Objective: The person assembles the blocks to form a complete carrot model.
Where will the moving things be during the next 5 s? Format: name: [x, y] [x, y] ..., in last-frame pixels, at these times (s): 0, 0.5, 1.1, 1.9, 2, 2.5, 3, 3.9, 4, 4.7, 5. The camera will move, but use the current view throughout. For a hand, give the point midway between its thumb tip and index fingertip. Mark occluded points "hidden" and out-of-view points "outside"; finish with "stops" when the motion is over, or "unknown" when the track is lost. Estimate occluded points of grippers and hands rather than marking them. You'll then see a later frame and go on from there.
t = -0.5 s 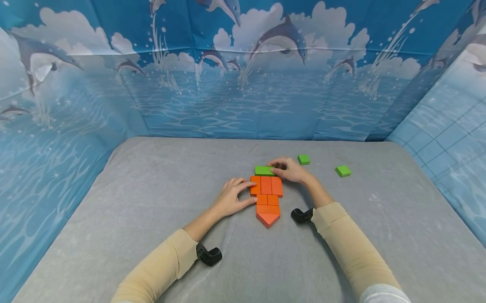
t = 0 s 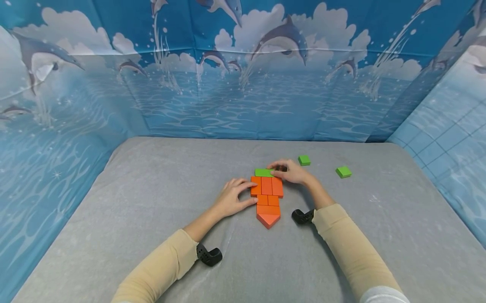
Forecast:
small green square block: [305, 160] [305, 160] [305, 160] [304, 160] [303, 159] [284, 161] [278, 166] stops
right hand: [277, 171] [280, 166] [312, 155] [315, 159] [313, 159] [294, 161] [288, 166] [286, 168] [286, 168] [333, 159] [346, 165]

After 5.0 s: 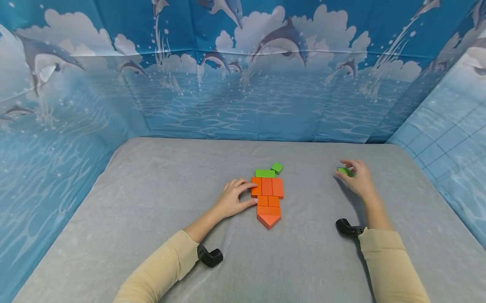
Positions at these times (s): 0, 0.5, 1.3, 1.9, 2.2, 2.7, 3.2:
small green square block: [343, 172] [344, 173] [329, 164] [277, 158] [263, 160] [255, 164] [254, 165]
right hand: [346, 166] [351, 172] [337, 163] [284, 157] [270, 160] [263, 163] [262, 162]

